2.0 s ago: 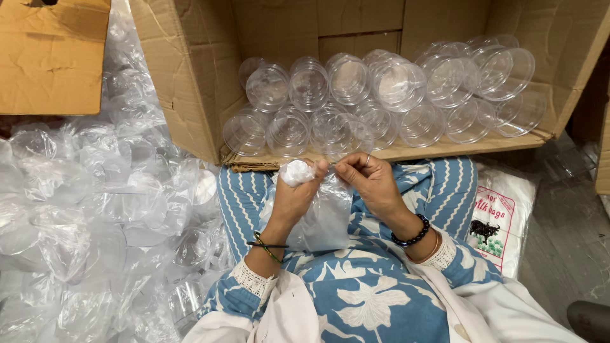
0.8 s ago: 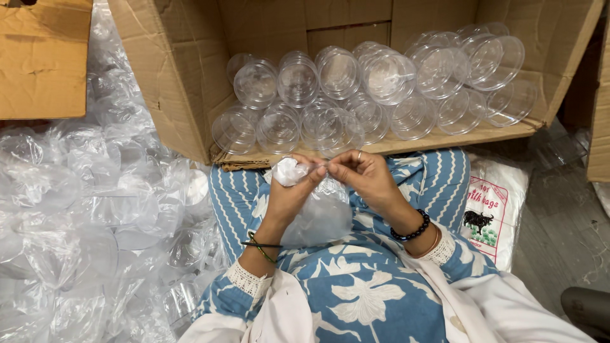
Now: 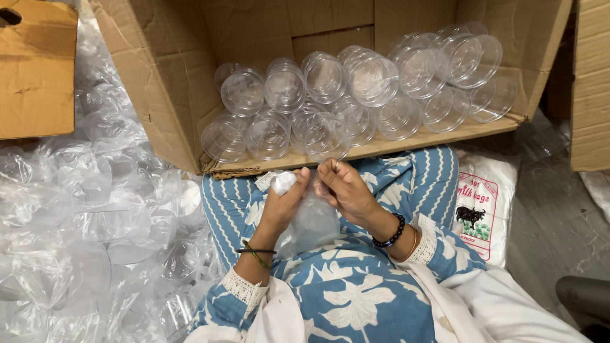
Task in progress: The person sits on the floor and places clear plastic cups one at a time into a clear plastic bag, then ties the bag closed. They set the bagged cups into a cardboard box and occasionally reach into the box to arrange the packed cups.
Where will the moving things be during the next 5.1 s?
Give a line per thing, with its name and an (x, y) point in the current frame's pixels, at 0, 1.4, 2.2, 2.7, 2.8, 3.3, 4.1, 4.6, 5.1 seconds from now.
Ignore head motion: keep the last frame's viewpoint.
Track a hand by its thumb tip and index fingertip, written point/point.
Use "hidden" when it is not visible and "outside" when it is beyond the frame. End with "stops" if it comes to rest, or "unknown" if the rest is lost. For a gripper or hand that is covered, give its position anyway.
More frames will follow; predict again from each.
bunch of clear plastic bags: (295, 205) (89, 265) (289, 188) (290, 192) (290, 193) (303, 198) (302, 168) (296, 214) (74, 313)
clear plastic cup: (326, 139) (200, 243) hidden hidden hidden hidden hidden hidden hidden
clear plastic cup: hidden (336, 116) (342, 138) (342, 138) (342, 138) (342, 138) (344, 138) (306, 191) (125, 282)
clear plastic bag: (313, 217) (181, 247) hidden hidden hidden hidden hidden hidden hidden
clear plastic bag: hidden hidden hidden (309, 208) (309, 209) (320, 212) (338, 177) (298, 193) (126, 287)
left hand: (305, 170)/(306, 185) (111, 237)/(116, 234) (291, 144)/(298, 128) (307, 161)/(301, 166) (307, 160)/(298, 171) (321, 166)/(316, 177) (313, 126)/(315, 124) (299, 167)/(304, 154) (104, 274)/(109, 275)
right hand: (325, 170)/(323, 180) (324, 123)/(331, 103) (325, 146)/(330, 112) (325, 163)/(320, 157) (325, 169)/(320, 165) (344, 159)/(340, 168) (366, 121)/(368, 127) (332, 160)/(328, 159) (273, 143)/(275, 123)

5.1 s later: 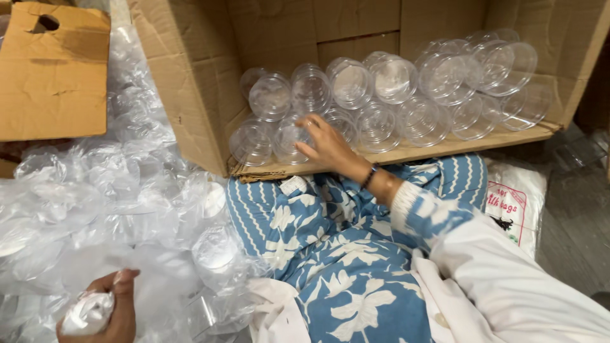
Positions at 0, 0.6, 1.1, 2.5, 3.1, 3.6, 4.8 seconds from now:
bunch of clear plastic bags: (105, 310) (219, 261) (260, 228) (327, 191) (331, 195) (334, 199) (293, 217)
clear plastic cup: (253, 143) (251, 142) (298, 139) (361, 144) stops
clear plastic bag: hidden hidden hidden (343, 203) (350, 210) (351, 212) (342, 212)
left hand: (133, 273)/(137, 274) (212, 224)/(211, 213) (265, 202)/(262, 202) (348, 163)/(345, 158) (350, 167)/(346, 170) (351, 169)/(351, 172) (303, 185)/(310, 183)
right hand: (297, 147)/(299, 127) (255, 160)/(229, 133) (307, 162)/(307, 110) (367, 164)/(361, 159) (370, 164)/(365, 164) (372, 164)/(368, 167) (398, 179)/(396, 172)

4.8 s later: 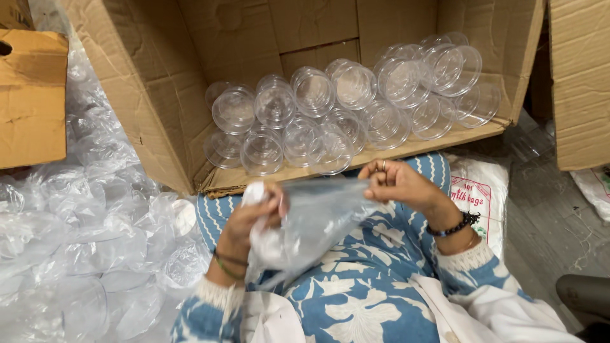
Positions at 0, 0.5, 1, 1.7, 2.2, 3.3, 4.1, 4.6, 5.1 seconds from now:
bunch of clear plastic bags: (265, 229) (315, 217) (188, 273) (162, 289) (271, 193) (258, 248) (295, 223) (22, 321) (185, 222)
clear plastic cup: (326, 151) (320, 159) (235, 237) hidden hidden hidden hidden hidden hidden
clear plastic cup: (234, 111) (234, 111) (234, 111) (242, 106) (327, 149) (327, 149) (306, 185) (72, 282) hidden
clear plastic cup: hidden hidden (404, 82) (404, 82) (404, 82) (404, 82) (404, 82) (401, 78) (321, 144)
clear plastic bag: (315, 219) (302, 165) (233, 233) hidden hidden hidden hidden hidden hidden
clear plastic bag: hidden hidden hidden hidden hidden (309, 229) (291, 193) (70, 287) hidden
left hand: (273, 196)/(280, 193) (299, 153)/(313, 150) (174, 237)/(188, 230) (126, 261)/(150, 250) (293, 145)/(293, 158) (258, 209)/(270, 213) (290, 167)/(300, 163) (15, 280)/(14, 267) (153, 200)/(164, 176)
right hand: (367, 182)/(365, 175) (350, 140)/(350, 143) (257, 160)/(257, 161) (253, 140)/(239, 92) (315, 178)/(317, 142) (358, 185)/(357, 178) (336, 161)/(329, 160) (381, 100)/(404, 52) (316, 167)/(317, 124)

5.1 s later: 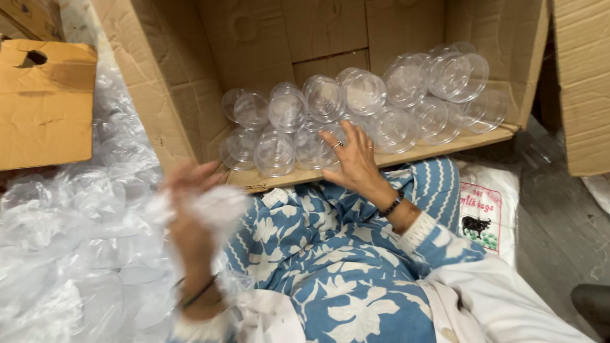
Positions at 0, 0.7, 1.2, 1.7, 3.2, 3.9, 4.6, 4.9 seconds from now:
bunch of clear plastic bags: (200, 219) (296, 196) (305, 201) (305, 209) (314, 218) (317, 220) stops
clear plastic bag: hidden hidden (325, 206) (330, 222) (330, 226) (334, 226) stops
left hand: (172, 197)/(182, 175) (292, 164)/(303, 155) (312, 170)/(313, 160) (323, 184)/(314, 182) (322, 184)/(320, 203) (324, 188)/(328, 202) (324, 191)/(329, 206) (330, 198)/(335, 195)
right hand: (326, 171)/(327, 129) (335, 181)/(331, 167) (333, 183)/(330, 169) (341, 180)/(337, 176) (340, 189)/(338, 191) (345, 186)/(341, 192) (342, 187)/(342, 193) (351, 177)/(350, 185)

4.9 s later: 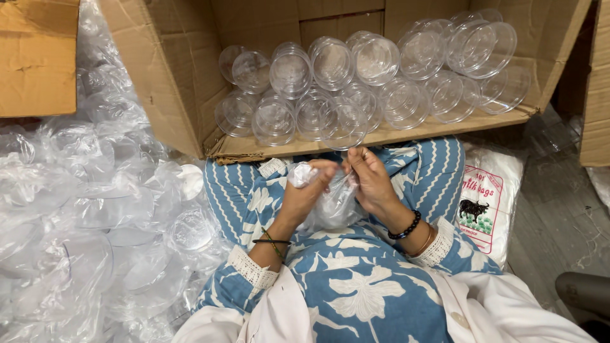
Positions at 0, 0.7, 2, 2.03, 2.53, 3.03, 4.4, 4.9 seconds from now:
bunch of clear plastic bags: (315, 195) (311, 193) (315, 195) (315, 194) (295, 162) (314, 190) hidden (294, 177)
clear plastic cup: (342, 125) (342, 125) (342, 125) (342, 125) (335, 123) (335, 136) hidden hidden
clear plastic cup: (482, 50) (482, 50) (482, 50) (482, 50) (482, 50) (482, 50) (435, 52) (340, 125)
clear plastic bag: (335, 202) (333, 205) (330, 206) (330, 206) (322, 169) (306, 135) hidden hidden
left hand: (330, 171)/(334, 169) (327, 168)/(320, 169) (321, 165)/(329, 171) (320, 163)/(330, 171) (306, 124)/(307, 123) (312, 133)/(313, 126) unknown
right hand: (353, 151)/(351, 160) (340, 166)/(334, 168) (344, 163)/(344, 166) (345, 162)/(346, 165) (364, 127)/(366, 115) (362, 124)/(361, 123) (410, 79)/(447, 29) (340, 156)/(340, 134)

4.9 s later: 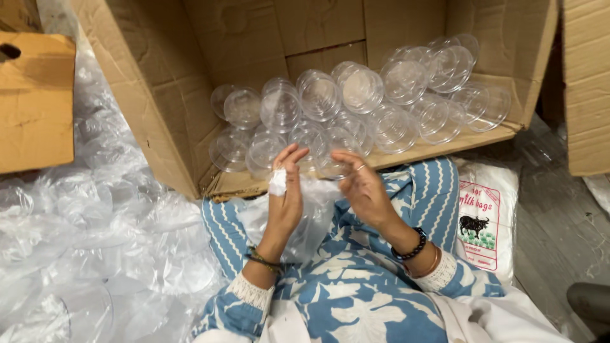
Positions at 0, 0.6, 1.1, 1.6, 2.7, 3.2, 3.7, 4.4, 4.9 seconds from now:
bunch of clear plastic bags: (291, 210) (297, 220) (297, 221) (305, 218) (268, 258) (316, 219) (252, 273) (153, 299) (235, 179)
clear plastic cup: (332, 155) (336, 154) (336, 154) (336, 154) (336, 154) (333, 161) (279, 275) hidden hidden
clear plastic cup: (232, 151) (232, 151) (232, 151) (232, 151) (232, 151) (232, 151) (232, 151) (247, 152) (325, 143)
clear plastic bag: hidden (319, 229) (310, 236) (322, 226) (315, 236) (312, 166) (276, 263) hidden hidden
left hand: (287, 167)/(301, 153) (312, 187)/(310, 177) (319, 192)/(308, 187) (326, 180)/(315, 191) (279, 209)/(291, 215) (315, 161)/(314, 152) (250, 245)/(248, 219) (187, 257)/(182, 249) (244, 149)/(241, 151)
right hand: (335, 184)/(333, 163) (328, 179)/(323, 173) (325, 182)/(321, 182) (342, 176)/(341, 182) (378, 184)/(376, 181) (359, 139)/(360, 148) (272, 195)/(268, 194) (240, 164)/(226, 139) (315, 142)/(314, 108)

